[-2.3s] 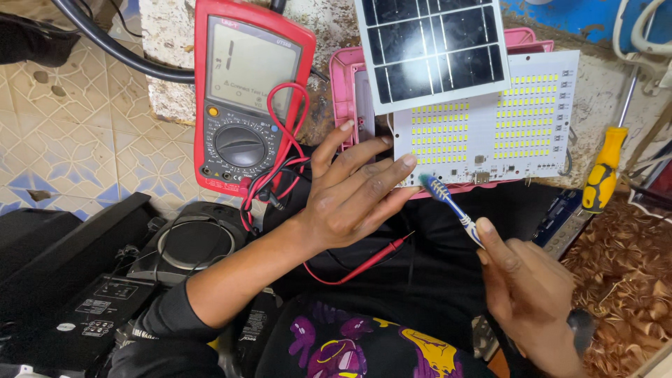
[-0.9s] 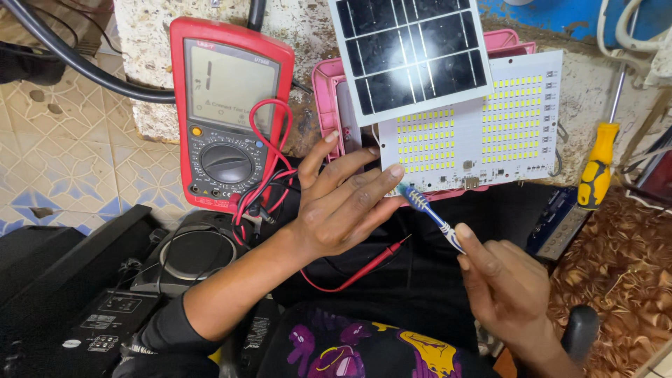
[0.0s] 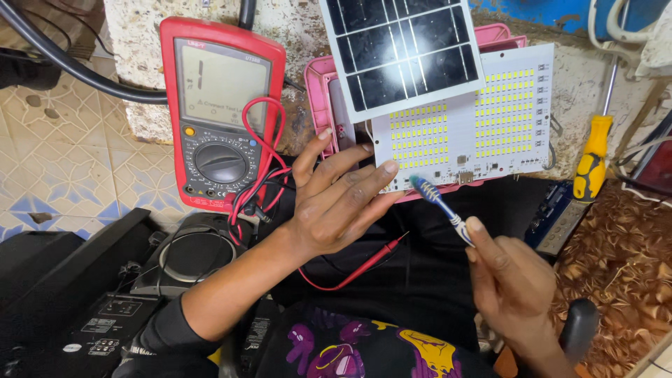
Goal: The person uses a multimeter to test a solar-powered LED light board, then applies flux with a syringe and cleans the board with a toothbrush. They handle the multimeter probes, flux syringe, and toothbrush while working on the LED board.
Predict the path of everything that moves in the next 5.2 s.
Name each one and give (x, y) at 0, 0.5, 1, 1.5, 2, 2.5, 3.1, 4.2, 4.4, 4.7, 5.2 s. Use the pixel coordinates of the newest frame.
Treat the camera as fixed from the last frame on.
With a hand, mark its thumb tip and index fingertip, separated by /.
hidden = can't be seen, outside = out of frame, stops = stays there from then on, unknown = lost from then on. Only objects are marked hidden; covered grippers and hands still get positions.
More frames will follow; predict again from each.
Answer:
blue and white toothbrush: (458, 223) (472, 241) (463, 237) (473, 234) (457, 232) (459, 228) (450, 229) (455, 221) (458, 230) (456, 222) (484, 234)
right hand: (467, 253)/(467, 226) (480, 272)/(483, 239) (478, 267)/(477, 236) (482, 269)/(484, 241) (478, 259)/(475, 237) (482, 258)/(478, 234) (477, 263)/(471, 234) (477, 256)/(476, 230) (479, 261)/(475, 235) (477, 258)/(479, 235) (493, 262)/(498, 238)

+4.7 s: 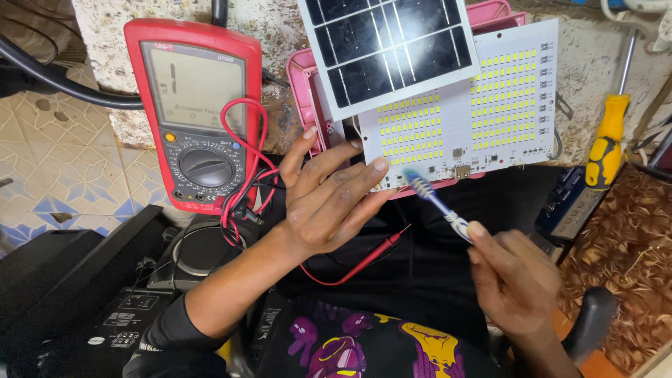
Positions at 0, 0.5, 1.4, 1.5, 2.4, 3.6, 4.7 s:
blue and white toothbrush: (454, 218) (483, 230) (482, 228) (485, 229) (490, 219) stops
right hand: (477, 256)/(477, 232) (493, 259)/(498, 234) (487, 241)/(489, 235) (488, 243)/(489, 239) (491, 234)/(484, 223) stops

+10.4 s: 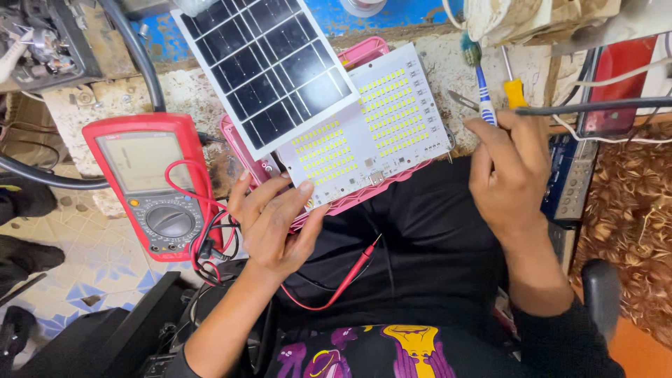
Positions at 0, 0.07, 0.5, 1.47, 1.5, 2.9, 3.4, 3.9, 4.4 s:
blue and white toothbrush: (486, 105) (487, 103) (481, 88) (398, 126) stops
right hand: (494, 130)/(474, 121) (504, 127)/(472, 118) (488, 109)/(466, 96) (434, 160)/(442, 141) (437, 160)/(443, 144) (331, 174)/(322, 178) (327, 178)/(317, 186) (325, 178)/(322, 184) (324, 174)/(323, 190)

